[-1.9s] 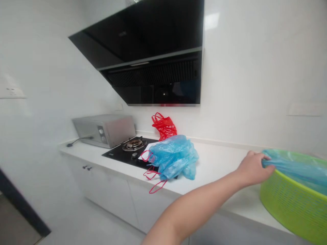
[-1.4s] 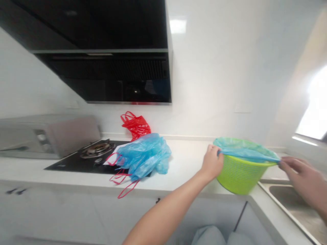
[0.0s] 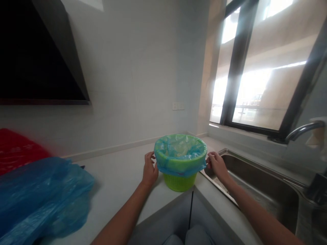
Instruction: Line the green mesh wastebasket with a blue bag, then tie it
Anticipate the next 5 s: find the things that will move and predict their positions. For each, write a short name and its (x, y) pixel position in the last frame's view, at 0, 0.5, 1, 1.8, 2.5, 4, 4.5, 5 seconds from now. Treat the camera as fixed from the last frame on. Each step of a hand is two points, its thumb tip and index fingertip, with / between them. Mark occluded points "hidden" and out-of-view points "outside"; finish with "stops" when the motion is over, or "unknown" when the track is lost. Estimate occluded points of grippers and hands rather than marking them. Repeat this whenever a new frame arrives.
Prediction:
green mesh wastebasket: (180, 169) (180, 168) (180, 168) (179, 167) (181, 167) (176, 165) stops
blue drawstring trash bag: (180, 151) (181, 151) (180, 151) (180, 150) (181, 148) (176, 147) stops
right hand: (209, 153)/(208, 156) (204, 161)/(203, 169) (200, 165)/(200, 174) (206, 154)/(204, 165) (205, 145)/(211, 151) (202, 153)/(201, 159) (200, 149)/(203, 153) (202, 150)/(201, 152)

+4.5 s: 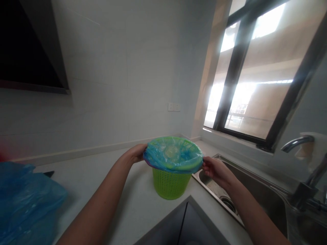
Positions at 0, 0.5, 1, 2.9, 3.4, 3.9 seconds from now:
left hand: (157, 148)/(156, 148) (152, 143)/(151, 145) (153, 138)/(153, 142) (154, 148)/(151, 152) stops
right hand: (201, 157)/(204, 162) (202, 158)/(202, 160) (202, 155)/(205, 159) (198, 148)/(199, 150) (195, 143)/(195, 142) (191, 141)/(191, 140)

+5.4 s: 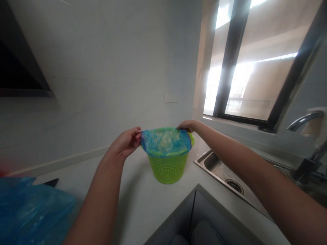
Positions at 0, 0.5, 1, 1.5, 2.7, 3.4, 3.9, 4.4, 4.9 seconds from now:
green mesh wastebasket: (168, 161) (166, 162) (164, 170) stops
blue drawstring trash bag: (166, 142) (161, 143) (161, 144) (155, 145) (162, 139) (158, 141) (158, 140) (159, 141) (161, 142)
left hand: (142, 132)/(139, 130) (145, 135)/(141, 131) (149, 148)/(148, 137) (136, 140)/(138, 127) (137, 144)/(132, 144) (132, 132)/(131, 131) (125, 133)/(122, 132) (128, 135)/(126, 136) (131, 131)/(125, 134)
right hand: (177, 130)/(176, 133) (176, 129)/(179, 131) (176, 122)/(176, 126) (175, 122)/(176, 115) (192, 127)/(188, 123) (183, 129)/(183, 132) (189, 123)/(191, 126) (190, 129)/(190, 124) (188, 129)/(191, 128)

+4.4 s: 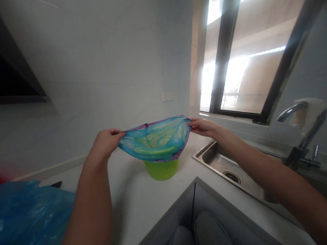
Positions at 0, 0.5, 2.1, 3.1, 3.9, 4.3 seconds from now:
blue drawstring trash bag: (157, 139) (159, 140) (163, 134) (160, 146) (162, 144) (160, 135)
left hand: (127, 135)/(125, 136) (129, 131)/(124, 134) (136, 129)/(139, 133) (155, 133)/(156, 128) (152, 133)/(149, 133) (128, 140)/(134, 134)
right hand: (186, 126)/(185, 121) (184, 126)/(187, 125) (195, 111)/(198, 111) (152, 135)/(154, 139) (161, 124)/(160, 130) (191, 116)/(190, 115)

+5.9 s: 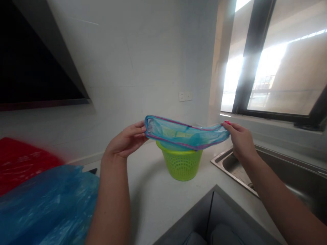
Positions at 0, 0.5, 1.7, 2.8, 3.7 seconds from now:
blue drawstring trash bag: (184, 135) (188, 141) (184, 132) (194, 138) (193, 140)
left hand: (149, 130)/(153, 124) (190, 144)/(189, 133) (143, 116)/(140, 109) (191, 132)/(197, 130) (194, 134)/(193, 135)
right hand: (223, 123)/(223, 124) (189, 137)/(188, 142) (222, 122)/(224, 118) (198, 129)/(194, 132) (197, 130)/(193, 127)

